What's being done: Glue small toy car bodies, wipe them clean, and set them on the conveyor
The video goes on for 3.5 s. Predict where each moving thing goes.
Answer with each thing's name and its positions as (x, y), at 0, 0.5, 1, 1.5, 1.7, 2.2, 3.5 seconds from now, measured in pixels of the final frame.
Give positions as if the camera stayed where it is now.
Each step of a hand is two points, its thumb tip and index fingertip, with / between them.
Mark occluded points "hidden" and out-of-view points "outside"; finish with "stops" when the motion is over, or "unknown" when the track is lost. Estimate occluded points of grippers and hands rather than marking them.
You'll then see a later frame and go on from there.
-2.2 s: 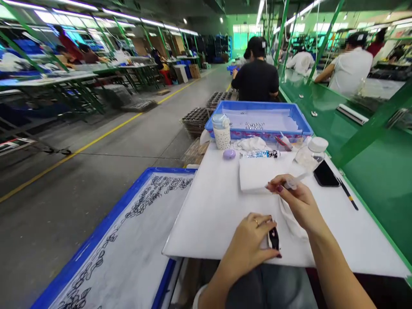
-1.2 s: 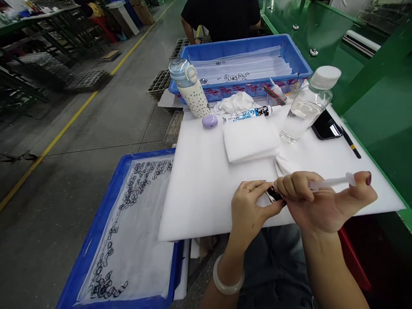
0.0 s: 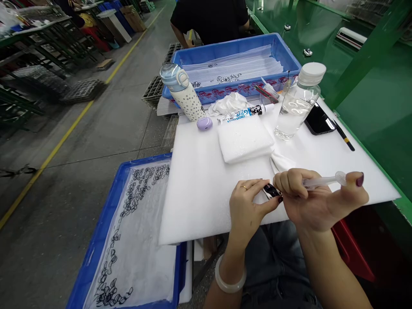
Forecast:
clear glue syringe: (311, 182) (312, 185) (399, 190) (328, 177) (312, 174) (307, 175) (333, 134)
left hand: (277, 196)/(271, 182) (278, 197)/(272, 182) (280, 196)/(271, 181) (281, 196)/(271, 181) (282, 197)/(271, 181) (282, 199)/(271, 181) (282, 203)/(272, 183)
right hand: (363, 165)/(309, 198) (366, 164)/(310, 199) outside/(373, 198) unknown

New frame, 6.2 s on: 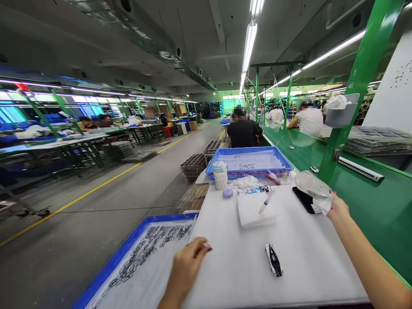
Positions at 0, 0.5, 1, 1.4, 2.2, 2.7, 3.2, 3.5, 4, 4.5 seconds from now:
black and white toy car: (274, 259) (274, 259) (274, 259) (274, 259) (274, 259) (273, 256) (274, 260) (273, 259) (276, 267) (276, 267)
white wiping cloth: hidden (291, 178) (348, 208) (266, 246) (292, 255) (287, 257) stops
left hand: (204, 244)/(206, 244) (232, 258)/(237, 262) (259, 250)/(257, 247) (257, 252)/(258, 251) (270, 261)/(271, 255) (276, 262)/(277, 253) (272, 262)/(272, 248) (272, 261)/(272, 249) (281, 273)/(274, 248) (272, 265)/(273, 247)

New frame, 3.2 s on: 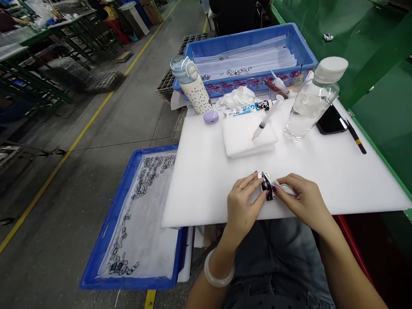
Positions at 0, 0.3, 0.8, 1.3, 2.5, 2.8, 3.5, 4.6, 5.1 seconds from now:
black and white toy car: (267, 186) (266, 186) (269, 191) (268, 192) (265, 195) (267, 195) (268, 193) outside hidden
black and white toy car: (365, 62) (365, 62) (365, 62) (365, 62) (365, 62) (365, 62) (365, 62) (365, 62) (409, 121)
white wiping cloth: (285, 188) (284, 188) (282, 188) (283, 188) (284, 189) (283, 192) (318, 175) stops
left hand: (265, 190)/(266, 178) (264, 189)/(266, 179) (273, 198)/(268, 177) (264, 192)/(268, 177) (268, 199)/(268, 188) (268, 199)/(268, 189) (267, 195)/(268, 188) (262, 196)/(264, 188) (263, 196)/(267, 192)
right hand: (276, 186)/(273, 186) (276, 186)/(273, 187) (276, 187)/(273, 187) (276, 187)/(274, 191) (273, 189)/(277, 187) (275, 196)/(275, 187) (279, 197)/(272, 192) outside (396, 128)/(406, 127)

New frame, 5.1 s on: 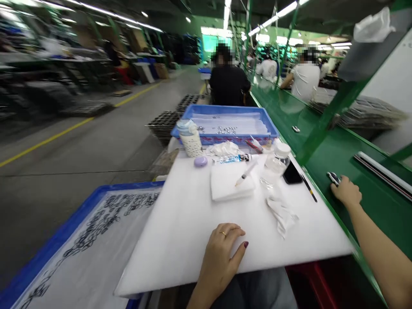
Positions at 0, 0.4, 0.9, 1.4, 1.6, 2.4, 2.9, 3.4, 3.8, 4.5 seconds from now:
black and white toy car: (333, 179) (296, 202) (231, 245) (236, 253) (239, 254) (241, 246) stops
clear glue syringe: (246, 174) (246, 174) (246, 174) (242, 177) (258, 196) (276, 238) (271, 231) (272, 232) stops
left hand: (242, 242)/(245, 237) (247, 249)/(248, 230) (239, 272)/(240, 235) (248, 259)/(245, 227) (248, 261)/(248, 235) (242, 255)/(244, 234) (243, 252)/(245, 234) stops

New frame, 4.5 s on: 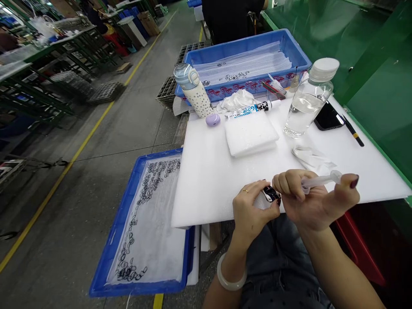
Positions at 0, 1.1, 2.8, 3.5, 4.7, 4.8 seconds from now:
black and white toy car: (271, 194) (271, 200) (259, 180) stops
clear glue syringe: (312, 181) (259, 110) stops
white wiping cloth: (312, 158) (307, 164) hidden (381, 96) (342, 60) (328, 69)
left hand: (272, 200)/(272, 185) (279, 213)/(275, 184) (134, 217)/(132, 221) (183, 191)/(190, 187) (224, 190)/(226, 189) (232, 191)/(233, 189)
right hand: (363, 165)/(308, 200) (305, 149)/(308, 147) unknown

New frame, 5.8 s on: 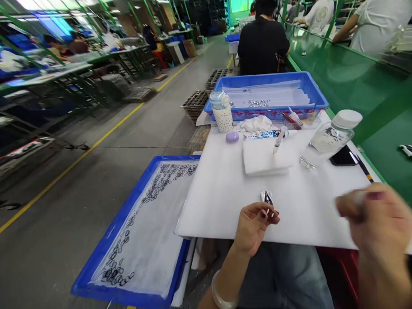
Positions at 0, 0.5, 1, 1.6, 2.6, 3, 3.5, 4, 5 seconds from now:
white wiping cloth: (360, 202) (276, 221) (295, 212) (286, 211) (281, 208) (281, 208) (281, 207) (282, 208) (284, 210)
left hand: (268, 212)/(272, 210) (269, 216)/(271, 214) (269, 210)/(270, 205) (266, 211)/(267, 198) unknown
right hand: (344, 196)/(341, 203) (284, 223)/(275, 220) (285, 205)/(281, 206) (278, 207)/(275, 209) (277, 205)/(275, 207) (277, 205)/(275, 208) (278, 206)/(275, 208) (276, 205)/(275, 208) (275, 208)/(276, 209)

